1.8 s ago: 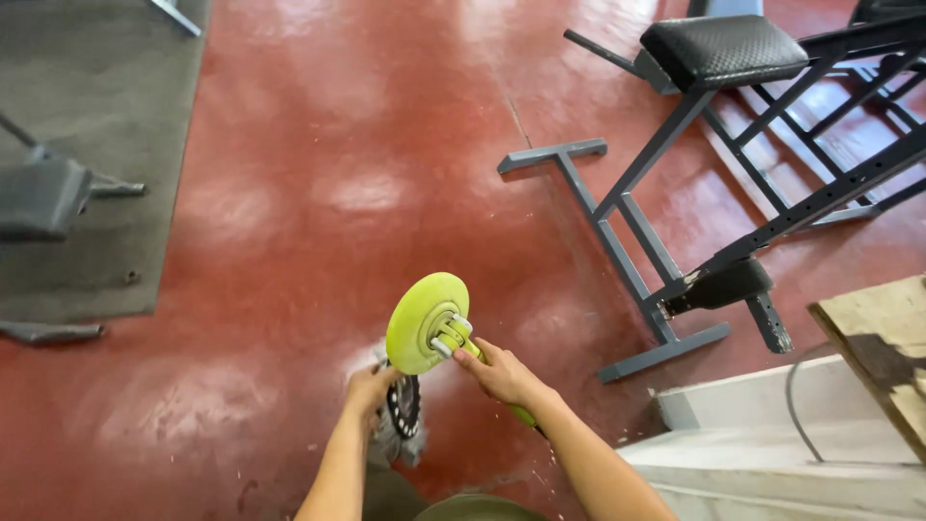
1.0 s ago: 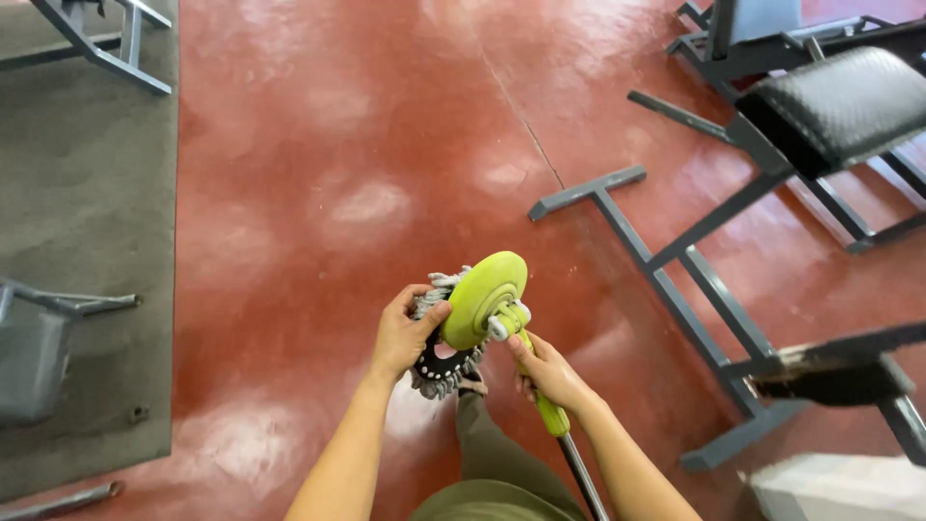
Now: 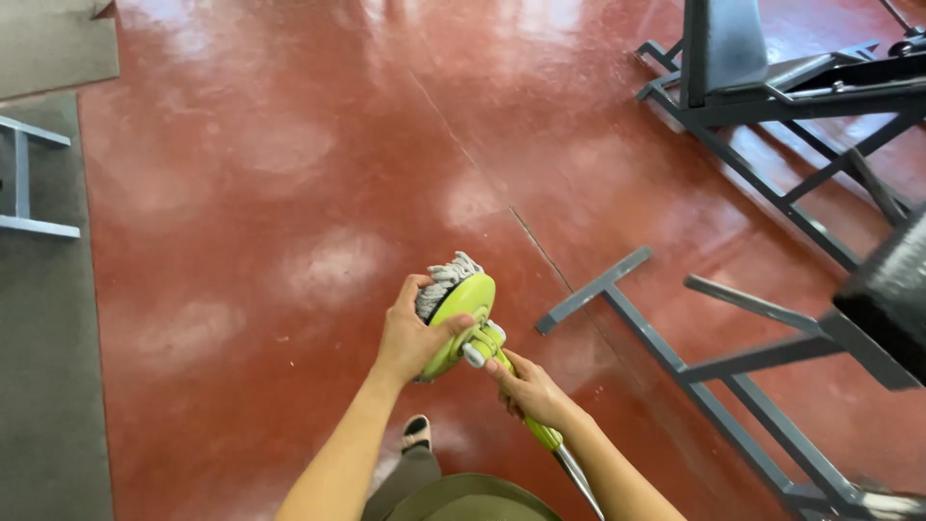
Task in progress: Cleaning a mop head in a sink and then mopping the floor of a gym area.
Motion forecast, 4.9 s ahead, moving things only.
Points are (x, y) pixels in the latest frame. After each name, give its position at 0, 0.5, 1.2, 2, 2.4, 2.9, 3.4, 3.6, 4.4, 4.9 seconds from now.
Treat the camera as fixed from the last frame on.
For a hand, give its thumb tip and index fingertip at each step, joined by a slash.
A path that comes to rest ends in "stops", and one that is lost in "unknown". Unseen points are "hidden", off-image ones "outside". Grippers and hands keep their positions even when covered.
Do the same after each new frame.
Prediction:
lime-green spin mop handle with disc: (492, 353) (463, 198) (443, 54) outside outside outside outside outside outside outside
grey ring-shaped mop head: (441, 289) (482, 215) (435, 159) (537, 77) (560, 61) (596, 79) (613, 69) (597, 58) (578, 52) (578, 52)
left hand: (484, 321)/(443, 282) (437, 133)/(427, 117) outside/(395, 1) outside/(510, 14) outside outside outside outside outside (573, 10)/(577, 10)
right hand: (489, 364)/(499, 359) (488, 197)/(467, 207) (457, 44)/(451, 54) outside outside outside outside outside outside outside/(604, 0)

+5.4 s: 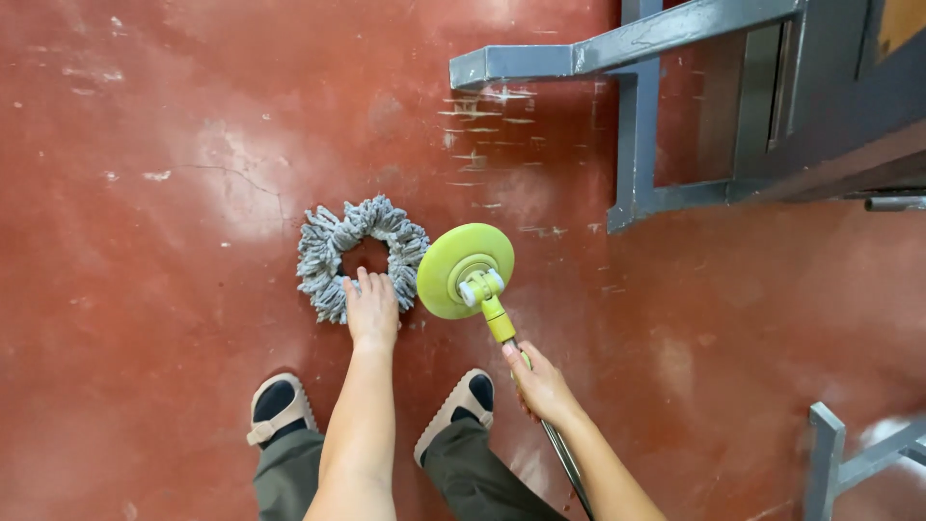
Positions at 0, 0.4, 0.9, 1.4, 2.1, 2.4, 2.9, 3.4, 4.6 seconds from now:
lime-green spin mop handle with disc: (502, 330) (478, 339) (456, 500) hidden hidden hidden hidden hidden hidden
grey ring-shaped mop head: (363, 259) (357, 265) (278, 326) hidden hidden hidden hidden hidden hidden
left hand: (395, 318)/(379, 280) (374, 301)/(372, 292) (194, 354)/(237, 353) unknown
right hand: (511, 353)/(508, 370) (491, 358)/(489, 376) outside unknown

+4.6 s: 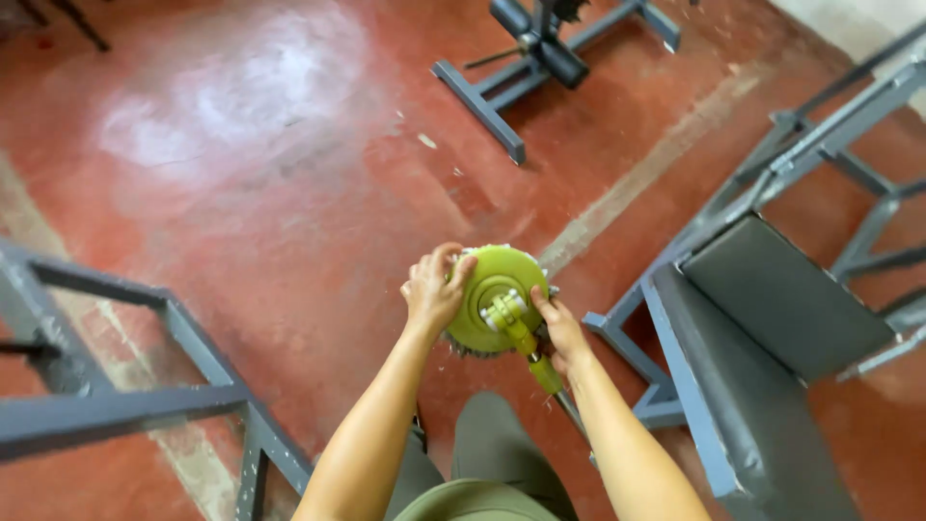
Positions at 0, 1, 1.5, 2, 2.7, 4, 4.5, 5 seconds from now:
lime-green spin mop handle with disc: (524, 340) (603, 217) (582, 191) (572, 211) (563, 228) (578, 299) (582, 304) (588, 291)
grey ring-shaped mop head: (489, 307) (555, 226) (552, 230) (535, 260) (526, 272) (526, 272) (530, 269) (530, 249)
left hand: (468, 263)/(458, 258) (596, 325)/(584, 315) (586, 281)/(586, 289) (566, 290)/(566, 298) (565, 254)/(554, 265) (528, 306)/(530, 303) (530, 281)/(537, 278) (498, 233)/(496, 218)
right hand: (535, 286)/(541, 294) (643, 150)/(614, 171) (618, 147)/(608, 161) (595, 181)/(587, 193) (572, 242)/(574, 244) (563, 321)/(558, 326) (568, 330)/(563, 336) (576, 320)/(569, 330)

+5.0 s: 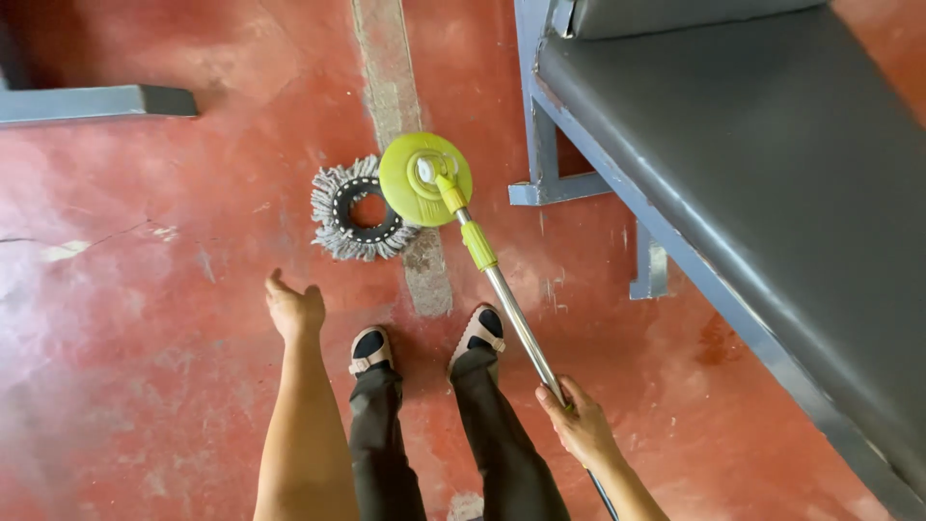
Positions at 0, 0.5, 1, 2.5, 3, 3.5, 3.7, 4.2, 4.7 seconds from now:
lime-green spin mop handle with disc: (501, 287) (472, 372) (418, 449) (443, 403) (589, 503) outside outside outside outside
left hand: (312, 289)/(281, 271) (331, 406)/(330, 380) (312, 468)/(288, 442) (403, 516)/(414, 498) outside/(408, 512) outside outside/(545, 520) outside outside
right hand: (538, 392)/(540, 399) (529, 499)/(546, 459) outside/(469, 520) (494, 505)/(481, 434) (521, 463)/(515, 420) outside outside unknown

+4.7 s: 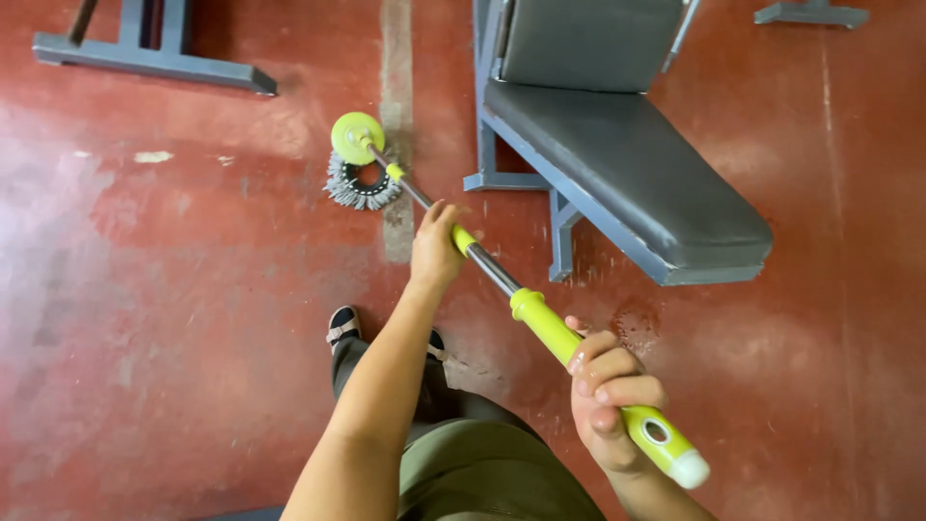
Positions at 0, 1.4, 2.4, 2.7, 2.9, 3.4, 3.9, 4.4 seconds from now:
lime-green spin mop handle with disc: (485, 263) (488, 291) (463, 293) (445, 276) (404, 234) (335, 123) outside outside
grey ring-shaped mop head: (363, 175) (363, 175) (367, 191) (352, 158) (337, 90) outside outside outside
left hand: (477, 240)/(463, 213) (473, 261)/(465, 255) (499, 283)/(473, 296) (463, 268)/(454, 279) (432, 256)/(421, 244) (383, 188)/(378, 170) (367, 65)/(381, 43) outside
right hand: (605, 422)/(604, 406) (615, 487)/(621, 469) (591, 474)/(584, 474) (525, 449)/(529, 446) (424, 365)/(442, 378) (324, 223)/(336, 238) (326, 5)/(342, 19) outside

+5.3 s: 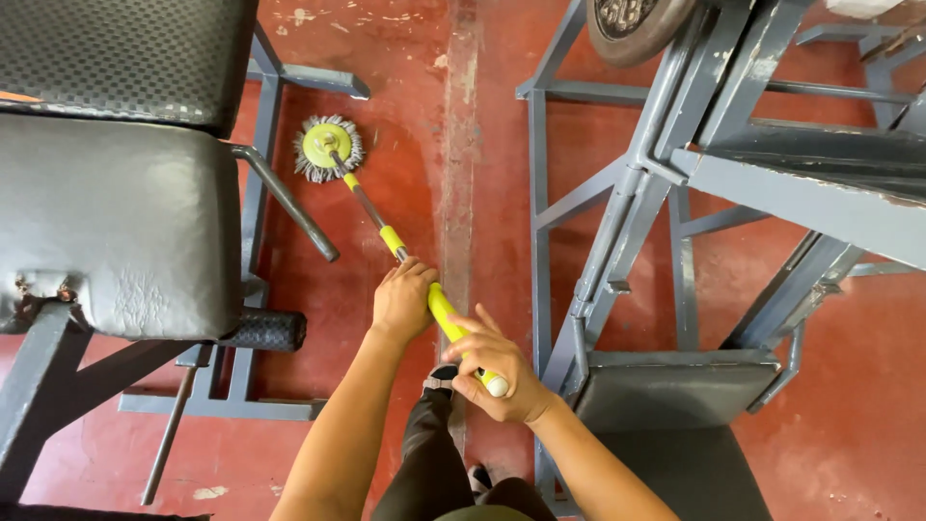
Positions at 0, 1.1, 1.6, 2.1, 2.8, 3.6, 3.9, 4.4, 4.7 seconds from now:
lime-green spin mop handle with disc: (404, 258) outside outside outside outside outside outside outside outside
grey ring-shaped mop head: (328, 149) (560, 411) (351, 478) (257, 514) outside outside outside outside outside
left hand: (432, 299)/(435, 287) outside outside outside outside outside outside outside outside
right hand: (453, 381)/(467, 385) outside outside outside outside outside outside outside outside

